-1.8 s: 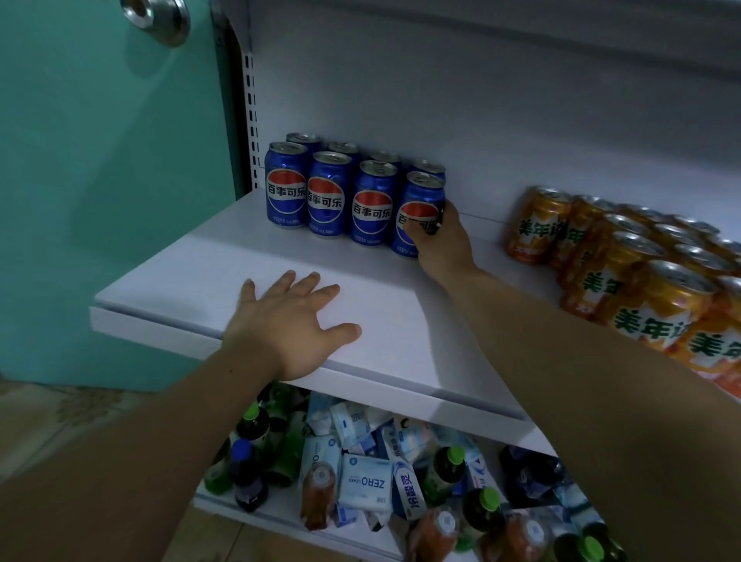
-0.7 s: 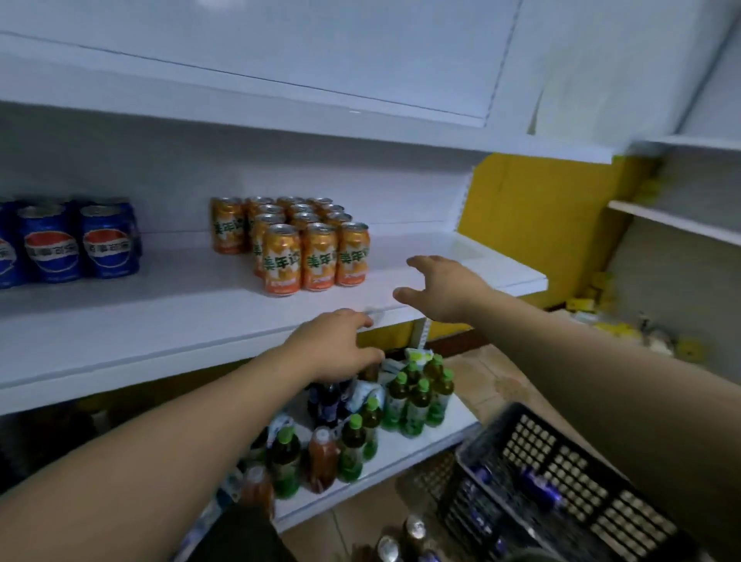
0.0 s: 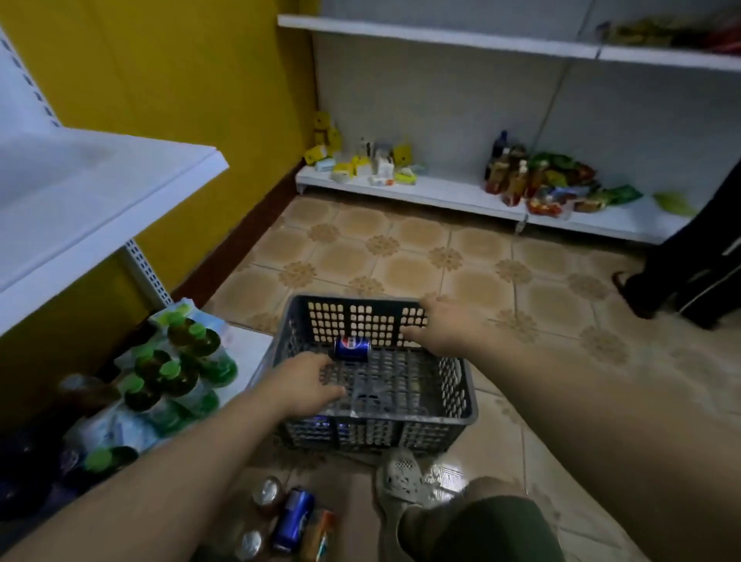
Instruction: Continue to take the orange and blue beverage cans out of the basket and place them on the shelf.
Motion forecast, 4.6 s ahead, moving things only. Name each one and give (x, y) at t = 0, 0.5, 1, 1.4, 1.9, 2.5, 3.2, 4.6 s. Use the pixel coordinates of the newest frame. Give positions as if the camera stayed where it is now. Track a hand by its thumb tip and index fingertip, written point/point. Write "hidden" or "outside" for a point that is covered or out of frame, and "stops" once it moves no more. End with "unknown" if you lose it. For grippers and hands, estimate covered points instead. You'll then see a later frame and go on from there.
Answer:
blue Pepsi can: (318, 430) (318, 430) (329, 425) (335, 379) (330, 299) outside hidden hidden
left hand: (349, 388)/(331, 357) (331, 389)/(327, 376) (318, 422)/(317, 410) (335, 399)/(334, 373) (342, 335)/(329, 302) outside unknown
right hand: (399, 326)/(418, 305) (363, 371)/(376, 362) (337, 433)/(335, 418) (331, 371)/(342, 353) (328, 260)/(341, 264) outside unknown

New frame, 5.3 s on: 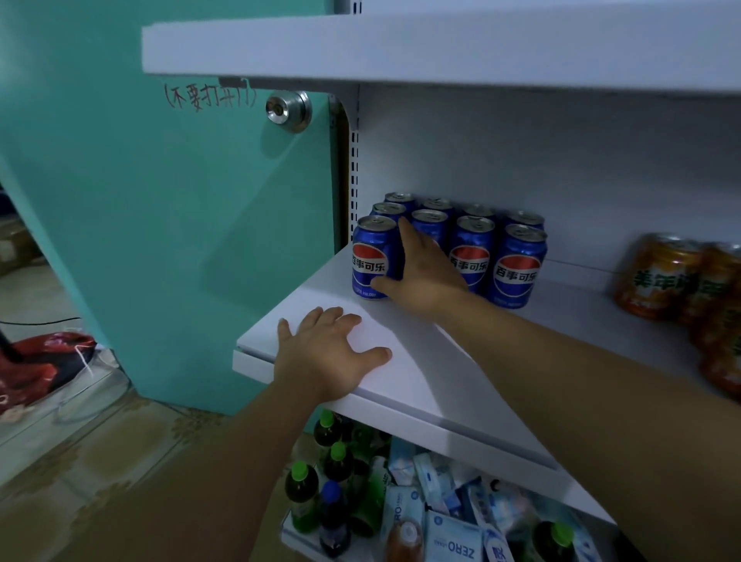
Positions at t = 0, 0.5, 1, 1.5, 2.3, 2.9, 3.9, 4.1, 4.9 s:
blue Pepsi can: outside outside outside outside outside outside hidden hidden (575, 402)
left hand: (387, 343)/(360, 309) (527, 418)/(486, 352) unknown
right hand: (373, 277)/(401, 215) (582, 329)/(610, 277) unknown

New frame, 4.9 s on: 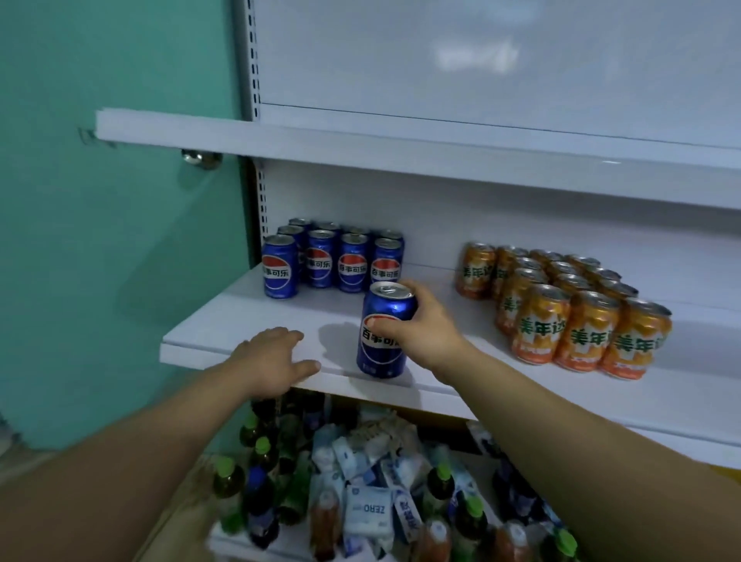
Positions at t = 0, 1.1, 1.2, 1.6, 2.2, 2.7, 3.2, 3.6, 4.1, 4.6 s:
blue Pepsi can: (386, 329) (313, 274) (314, 273) (308, 268) stops
left hand: (320, 359)/(299, 328) (289, 323)/(268, 303) (290, 324)/(268, 303) (295, 326)/(268, 305) outside outside outside outside outside outside
right hand: (369, 322)/(390, 284) (300, 270)/(326, 243) (299, 269)/(328, 243) (362, 283)/(371, 261) outside unknown

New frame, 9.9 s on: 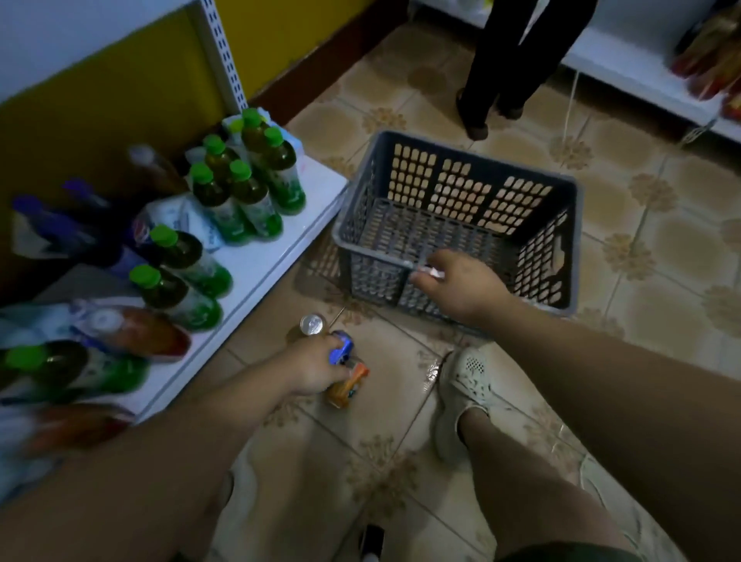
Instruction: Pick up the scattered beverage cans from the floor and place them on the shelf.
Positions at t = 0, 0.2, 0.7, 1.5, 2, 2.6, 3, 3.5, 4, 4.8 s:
orange Mirinda can: (346, 384) (346, 384) (339, 383) (309, 334) outside hidden hidden hidden hidden hidden
left hand: (356, 374)/(347, 354) (338, 410)/(329, 397) (333, 398)/(331, 386) (297, 318)/(292, 313) outside unknown
right hand: (409, 271)/(427, 263) (363, 323)/(380, 310) (343, 365)/(360, 366) (309, 351)/(339, 322) outside/(87, 138) unknown

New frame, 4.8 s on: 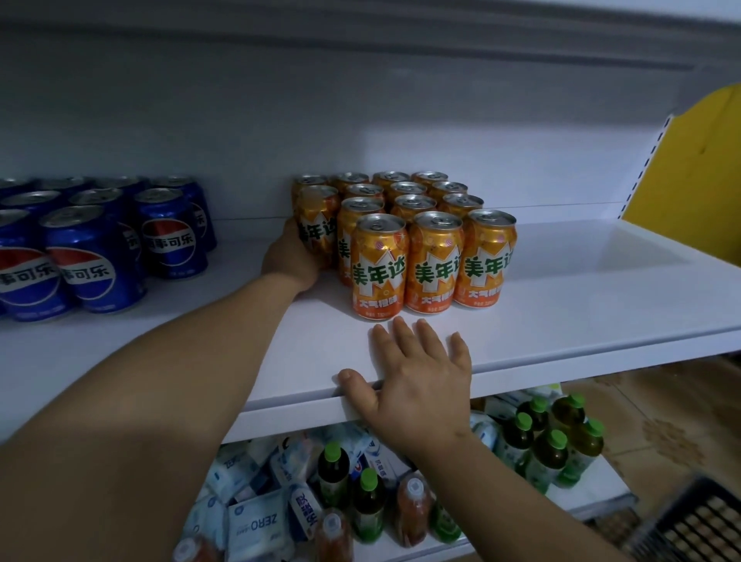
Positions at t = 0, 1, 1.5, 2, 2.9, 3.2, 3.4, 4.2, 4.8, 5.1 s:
orange Mirinda can: outside outside outside outside outside outside outside (687, 552) (323, 383) (298, 326)
left hand: (333, 248)/(304, 225) (358, 317)/(329, 258) outside/(688, 535) outside outside outside outside outside/(600, 492) (324, 470)/(284, 349) (250, 381)/(227, 334)
right hand: (347, 363)/(379, 342) (395, 422)/(421, 357) outside outside outside outside outside (658, 507)/(700, 417) (291, 345)/(362, 251) (267, 319)/(318, 240)

